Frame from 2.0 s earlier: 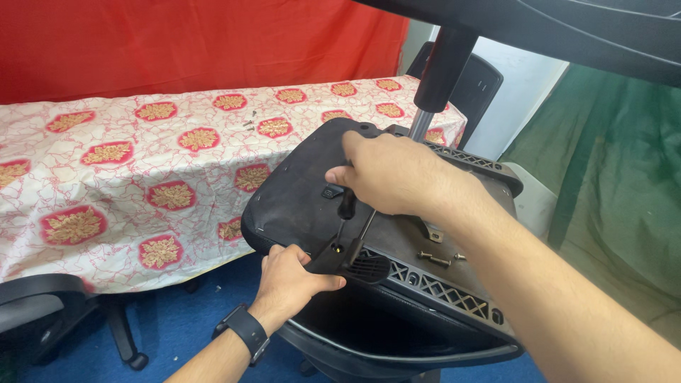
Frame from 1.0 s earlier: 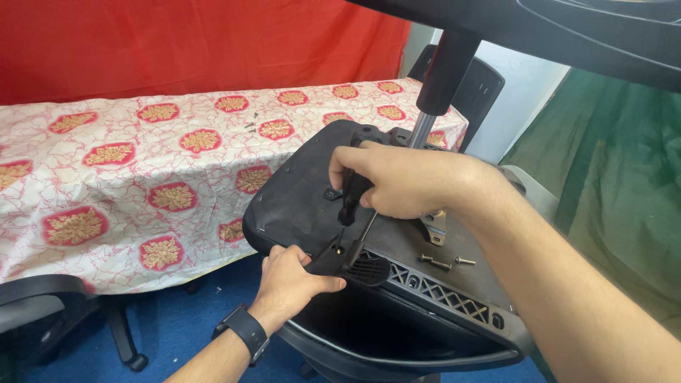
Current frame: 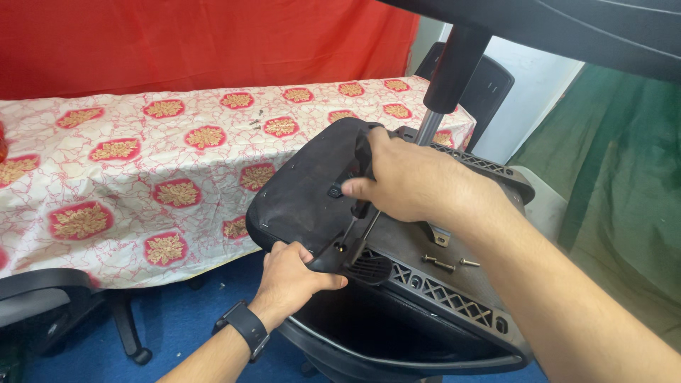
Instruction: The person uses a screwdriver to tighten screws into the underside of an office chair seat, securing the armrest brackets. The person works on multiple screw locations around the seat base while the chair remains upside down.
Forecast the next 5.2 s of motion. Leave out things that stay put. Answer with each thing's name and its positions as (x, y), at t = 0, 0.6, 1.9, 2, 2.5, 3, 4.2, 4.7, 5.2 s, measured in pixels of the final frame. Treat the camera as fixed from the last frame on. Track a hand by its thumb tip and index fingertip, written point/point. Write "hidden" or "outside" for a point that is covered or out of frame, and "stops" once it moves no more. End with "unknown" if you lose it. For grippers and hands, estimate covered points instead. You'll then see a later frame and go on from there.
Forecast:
black-handled screwdriver: (362, 203) (353, 201) (349, 192) (349, 205) (349, 203) (344, 198) (356, 202) stops
right hand: (359, 189)/(385, 156) (344, 214)/(324, 193) (333, 190)/(347, 166) (338, 176)/(377, 151) (343, 178)/(361, 169) (346, 202)/(326, 178) (351, 175)/(378, 168) (363, 179)/(383, 173) (348, 186)/(366, 179)

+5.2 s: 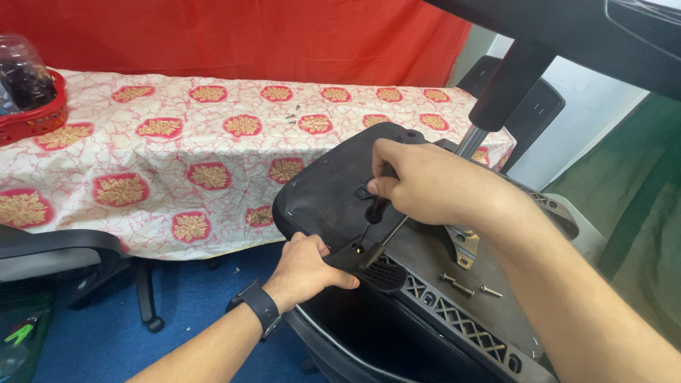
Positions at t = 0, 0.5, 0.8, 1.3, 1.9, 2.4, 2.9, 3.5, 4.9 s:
right hand: (371, 187)/(391, 183) (368, 200)/(368, 182) (377, 176)/(412, 164) (371, 184)/(402, 159) (372, 181)/(406, 161) (355, 199)/(381, 158) (361, 192)/(380, 150) (374, 177)/(409, 158) (383, 206)/(373, 190)

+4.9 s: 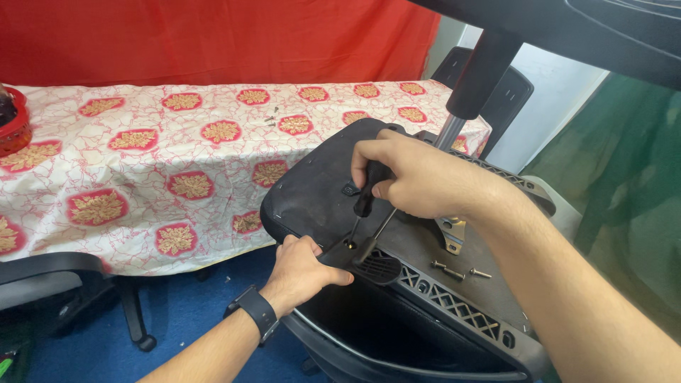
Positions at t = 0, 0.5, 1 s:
right hand: (377, 200)/(366, 186) (371, 197)/(360, 178) (358, 173)/(385, 166)

